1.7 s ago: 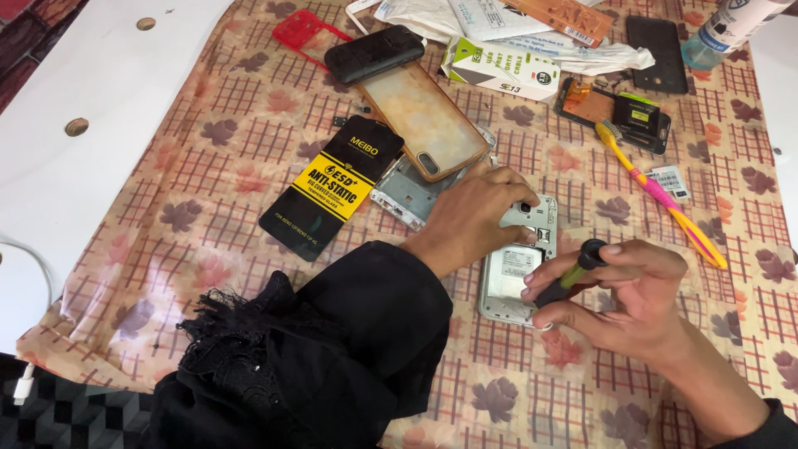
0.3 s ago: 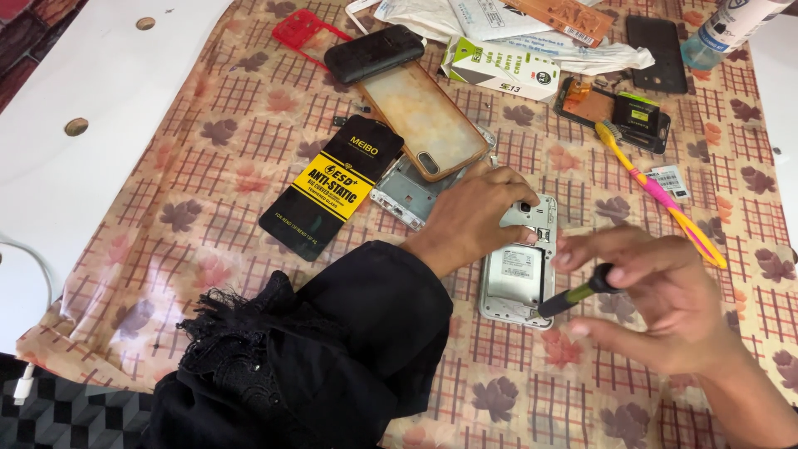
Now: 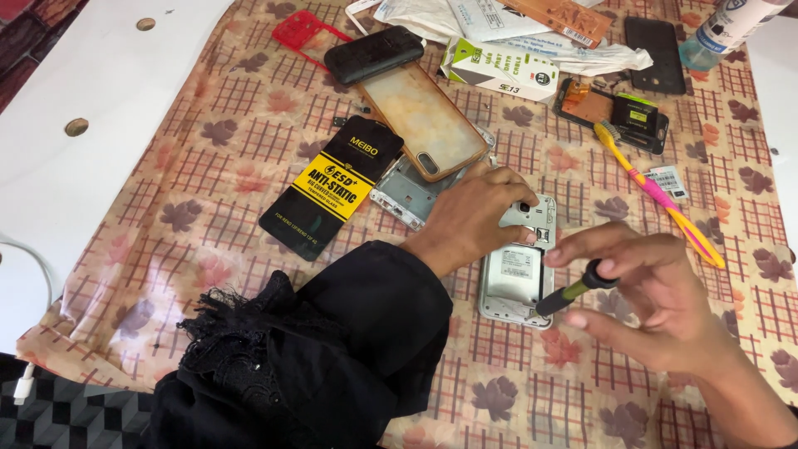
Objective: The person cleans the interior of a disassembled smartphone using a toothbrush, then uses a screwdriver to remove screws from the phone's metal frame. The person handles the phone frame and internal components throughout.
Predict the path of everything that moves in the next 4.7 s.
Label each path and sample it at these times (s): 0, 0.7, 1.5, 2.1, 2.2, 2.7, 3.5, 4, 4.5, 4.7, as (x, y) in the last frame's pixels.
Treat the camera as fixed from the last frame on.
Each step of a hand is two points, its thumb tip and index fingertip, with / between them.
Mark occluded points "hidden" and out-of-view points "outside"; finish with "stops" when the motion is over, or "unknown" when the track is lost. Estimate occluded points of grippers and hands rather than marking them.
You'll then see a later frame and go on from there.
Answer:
black and green screwdriver: (570, 293) (569, 289) (572, 293) (573, 291) (574, 293) (567, 299) (558, 294) (574, 289) (699, 158) (680, 167)
right hand: (581, 314)/(612, 269) (580, 313)/(612, 268) (568, 315)/(604, 260) (575, 314)/(607, 266) (575, 312)/(607, 266) (566, 321)/(590, 277) (556, 320)/(571, 266) (566, 321)/(601, 259) (672, 176)/(659, 140) (609, 219)/(640, 138)

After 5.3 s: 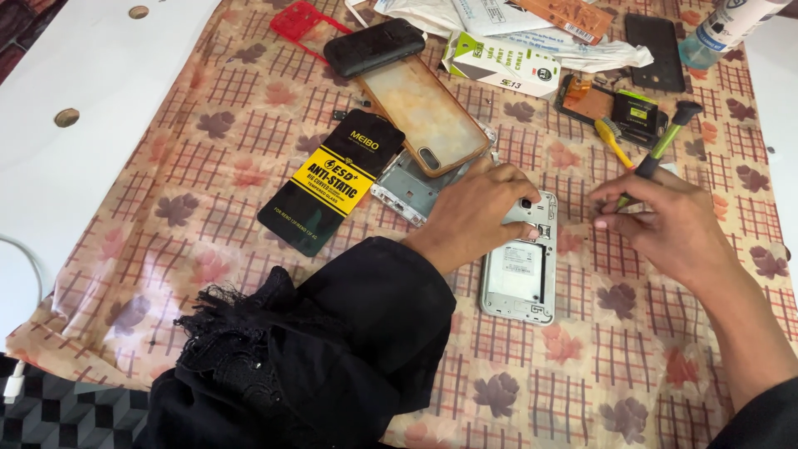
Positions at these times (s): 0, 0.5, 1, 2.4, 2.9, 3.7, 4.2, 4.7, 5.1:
black and green screwdriver: (653, 158) (676, 152) (649, 167) (555, 283) (559, 292) (560, 288) (558, 289) stops
right hand: (607, 221)/(593, 191) (592, 228)/(615, 169) (622, 206)/(647, 123) (529, 312)/(597, 258) (560, 316)/(599, 275) (572, 305)/(609, 266) (556, 310)/(604, 263) (570, 315)/(603, 271) (555, 324)/(597, 278)

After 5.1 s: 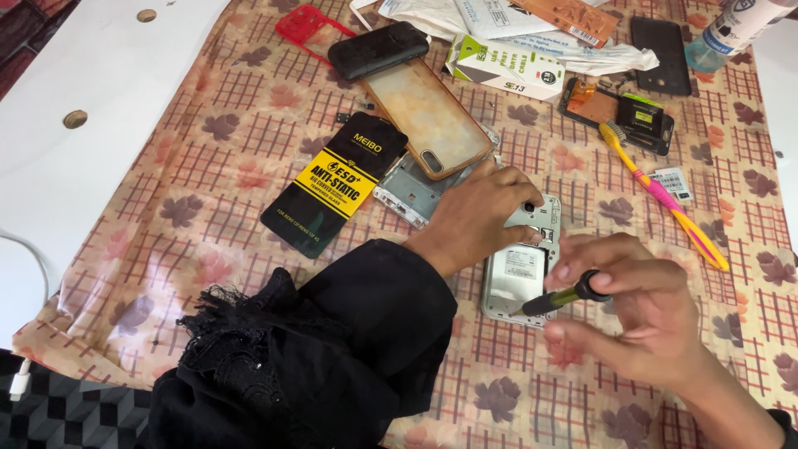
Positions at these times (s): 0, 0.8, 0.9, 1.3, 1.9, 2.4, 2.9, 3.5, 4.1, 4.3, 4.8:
black and green screwdriver: (560, 298) (560, 297) (566, 297) (559, 298) (551, 299) (537, 297) (561, 285) (658, 187) (657, 178) (660, 173) (649, 166)
left hand: (536, 245)/(536, 206) (536, 244)/(536, 205) (536, 245)/(536, 206) (536, 244)/(536, 205) (529, 244)/(530, 205) (524, 241)/(528, 205) (527, 243)/(529, 205) (546, 261)/(555, 224) (533, 262)/(543, 241) stops
right hand: (558, 329)/(601, 283) (539, 319)/(590, 272) (544, 321)/(583, 269) (541, 321)/(592, 271) (535, 325)/(585, 281) (520, 326)/(557, 278) (522, 312)/(607, 250) (614, 207)/(733, 137) (598, 222)/(602, 175) (602, 223)/(601, 169) (585, 229)/(607, 153)

